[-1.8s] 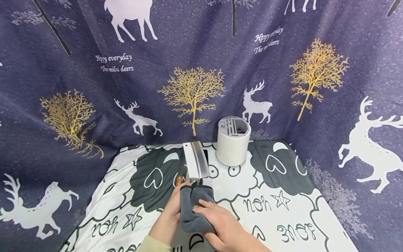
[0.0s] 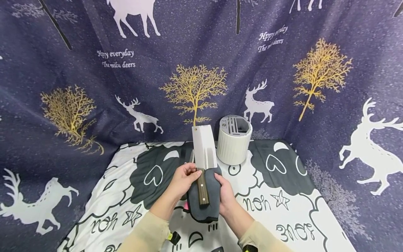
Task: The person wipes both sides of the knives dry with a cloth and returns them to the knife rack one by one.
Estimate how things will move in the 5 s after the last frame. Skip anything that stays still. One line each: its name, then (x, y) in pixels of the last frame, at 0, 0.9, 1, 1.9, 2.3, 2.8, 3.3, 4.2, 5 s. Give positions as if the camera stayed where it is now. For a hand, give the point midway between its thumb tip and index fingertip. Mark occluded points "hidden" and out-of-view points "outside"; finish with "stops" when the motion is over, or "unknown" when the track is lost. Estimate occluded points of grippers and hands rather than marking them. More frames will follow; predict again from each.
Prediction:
steel cleaver with dark wooden handle: (203, 157) (204, 158) (204, 158) (204, 161) (197, 161) (183, 160) (178, 171) (188, 170) (191, 168)
dark gray cloth: (208, 197) (208, 208) (209, 208) (206, 207) (205, 211) (222, 217) (275, 187) stops
left hand: (199, 172) (199, 171) (200, 172) (199, 173) (194, 172) (179, 173) (171, 182) (180, 180) (185, 180)
right hand: (209, 174) (206, 185) (207, 182) (206, 183) (205, 192) (225, 200) (278, 175) (261, 185) (261, 187)

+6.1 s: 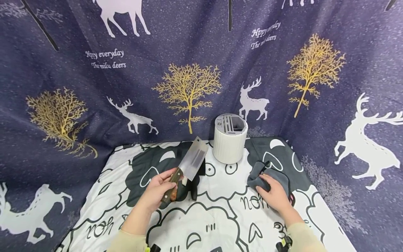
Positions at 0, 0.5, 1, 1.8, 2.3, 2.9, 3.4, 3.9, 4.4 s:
steel cleaver with dark wooden handle: (189, 165) (183, 142) (191, 122) (207, 112) (208, 110) (211, 108) (214, 109) stops
left hand: (175, 177) (167, 149) (175, 117) (198, 102) (200, 98) (203, 96) stops
right hand: (259, 181) (253, 156) (236, 142) stops

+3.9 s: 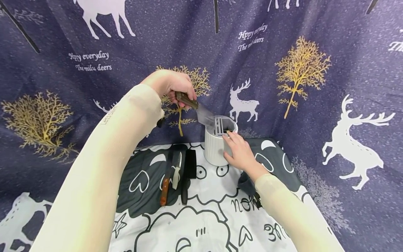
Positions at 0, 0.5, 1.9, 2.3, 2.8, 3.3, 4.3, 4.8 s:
steel cleaver with dark wooden handle: (201, 113) (201, 113) (211, 121) (214, 123) stops
left hand: (193, 99) (194, 98) (208, 106) (216, 112) (220, 108) (219, 119) (162, 191) (163, 189)
right hand: (223, 144) (223, 144) (223, 144) (224, 144) (223, 144) (223, 145) (247, 178) (250, 184)

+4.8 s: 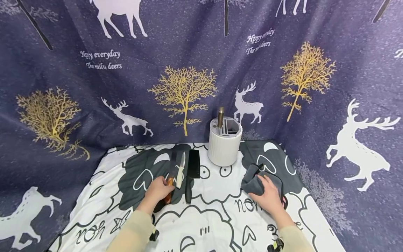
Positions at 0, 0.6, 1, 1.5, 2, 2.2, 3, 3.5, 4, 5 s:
dark gray cloth: (261, 182) (264, 182) (263, 182) (263, 181) (275, 173) (272, 158) (191, 138) (187, 164) (182, 166) (188, 145)
long knife with orange handle: (172, 172) (172, 172) (172, 170) (171, 168) (170, 172) (174, 175) (190, 167) (191, 174) (189, 179) (193, 170)
left hand: (168, 188) (167, 189) (169, 188) (169, 184) (170, 189) (174, 193) (192, 188) (194, 185) (194, 184) (194, 191)
right hand: (254, 185) (257, 186) (256, 187) (264, 180) (280, 161) (273, 144) (196, 136) (185, 165) (182, 170) (189, 146)

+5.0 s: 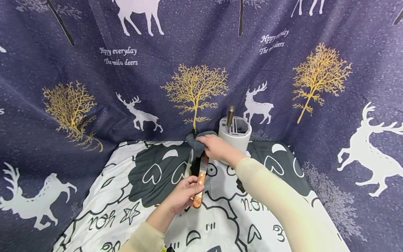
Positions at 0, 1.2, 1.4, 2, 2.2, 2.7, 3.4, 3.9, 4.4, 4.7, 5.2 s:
dark gray cloth: (198, 142) (195, 155) (196, 156) (201, 155) (203, 153) (205, 150) (201, 159) (199, 161) (199, 162) (201, 162) (207, 155)
long knife with orange handle: (204, 165) (199, 175) (199, 176) (203, 173) (204, 173) (206, 176) (203, 178) (200, 181) (201, 181) (203, 180) (206, 180)
left hand: (203, 187) (200, 182) (200, 183) (202, 191) (202, 194) (204, 197) (203, 192) (201, 190) (202, 192) (203, 194) (203, 200)
right hand: (199, 143) (195, 164) (196, 166) (202, 161) (204, 158) (206, 155) (200, 167) (198, 172) (198, 173) (200, 170) (207, 158)

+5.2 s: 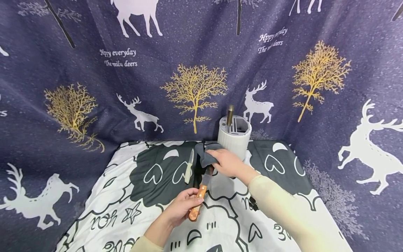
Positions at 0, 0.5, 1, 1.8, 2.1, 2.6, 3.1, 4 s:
dark gray cloth: (207, 154) (203, 163) (202, 166) (217, 160) (215, 171) (212, 175) (217, 169) (214, 167)
long knife with orange handle: (206, 179) (205, 180) (204, 180) (189, 176) (193, 170) (202, 174) (207, 181) (209, 178)
left hand: (203, 199) (202, 199) (201, 196) (189, 196) (193, 192) (204, 196) (208, 206) (210, 204)
right hand: (207, 158) (202, 167) (200, 170) (221, 146) (218, 157) (212, 164) (220, 157) (218, 156)

